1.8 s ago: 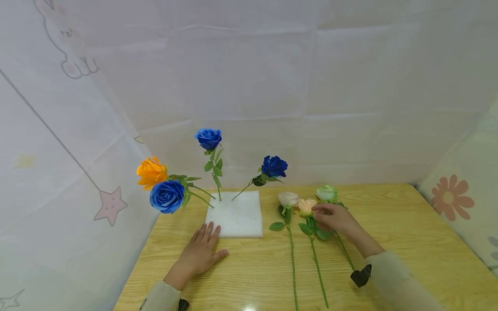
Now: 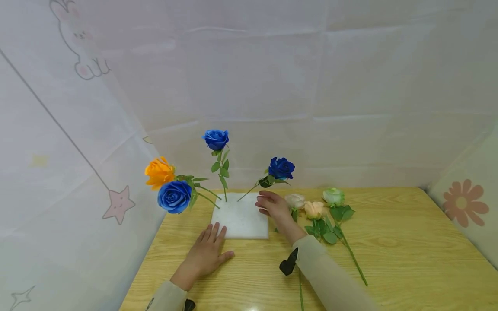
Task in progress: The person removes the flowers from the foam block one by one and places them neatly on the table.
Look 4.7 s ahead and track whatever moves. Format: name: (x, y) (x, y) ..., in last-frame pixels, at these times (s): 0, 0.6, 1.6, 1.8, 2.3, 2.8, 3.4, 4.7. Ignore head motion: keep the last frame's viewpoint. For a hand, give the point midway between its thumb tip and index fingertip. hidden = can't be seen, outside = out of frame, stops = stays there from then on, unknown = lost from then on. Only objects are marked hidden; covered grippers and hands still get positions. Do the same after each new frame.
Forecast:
dark blue rose: (272, 178) (272, 178) (268, 169) (268, 168) (269, 157) (273, 149) (288, 158) (347, 163)
right hand: (253, 195) (246, 189) (244, 181) (243, 180) (247, 174) (256, 171) (276, 182) (330, 193)

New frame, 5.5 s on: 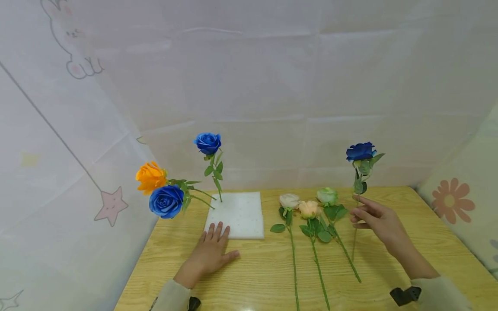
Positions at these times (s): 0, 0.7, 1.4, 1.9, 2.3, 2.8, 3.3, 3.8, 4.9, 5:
dark blue rose: (360, 174) (366, 188) (365, 199) (358, 202) (354, 205) (346, 201) stops
right hand: (348, 203) (361, 212) (362, 219) (357, 220) (355, 221) (353, 218) (325, 196) (291, 189) (241, 186) (238, 186)

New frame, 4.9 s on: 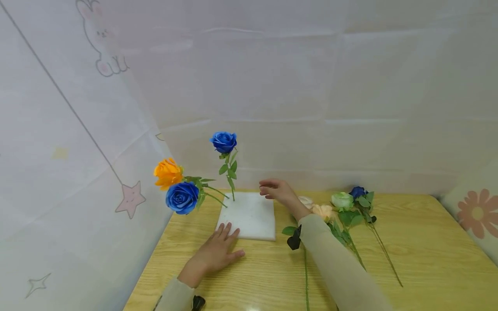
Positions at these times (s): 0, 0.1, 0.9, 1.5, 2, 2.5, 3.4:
right hand: (254, 186) (251, 186) (230, 182) (223, 186) stops

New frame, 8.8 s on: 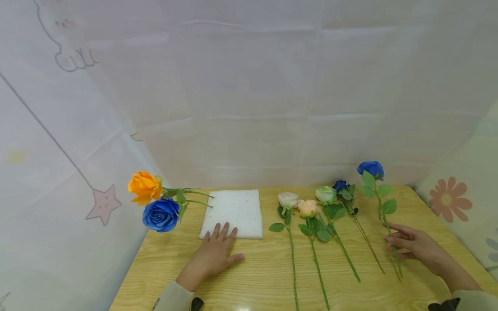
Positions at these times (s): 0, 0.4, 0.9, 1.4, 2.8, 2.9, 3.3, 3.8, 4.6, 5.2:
right hand: (383, 231) (386, 235) (383, 235) (381, 232) (339, 205) (332, 203) (308, 197) (287, 192) (243, 185) (223, 185)

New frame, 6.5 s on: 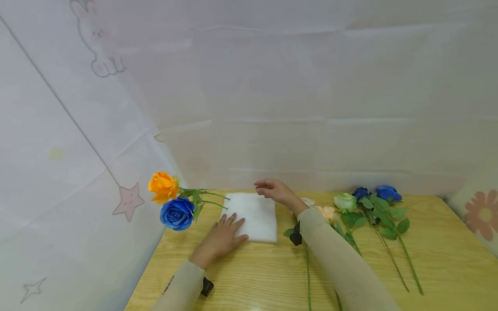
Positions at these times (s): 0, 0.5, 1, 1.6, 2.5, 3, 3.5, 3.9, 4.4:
white foam block: (250, 217) (250, 217) (250, 217) (250, 217) (251, 217) (250, 221) (250, 236) (250, 241) (250, 241)
left hand: (239, 228) (235, 224) (237, 221) (236, 221) (236, 223) (236, 229) (235, 246) (235, 251) (237, 251)
right hand: (250, 187) (247, 187) (241, 188) (243, 188) (248, 204) (247, 211) (246, 226) (247, 231) (241, 225)

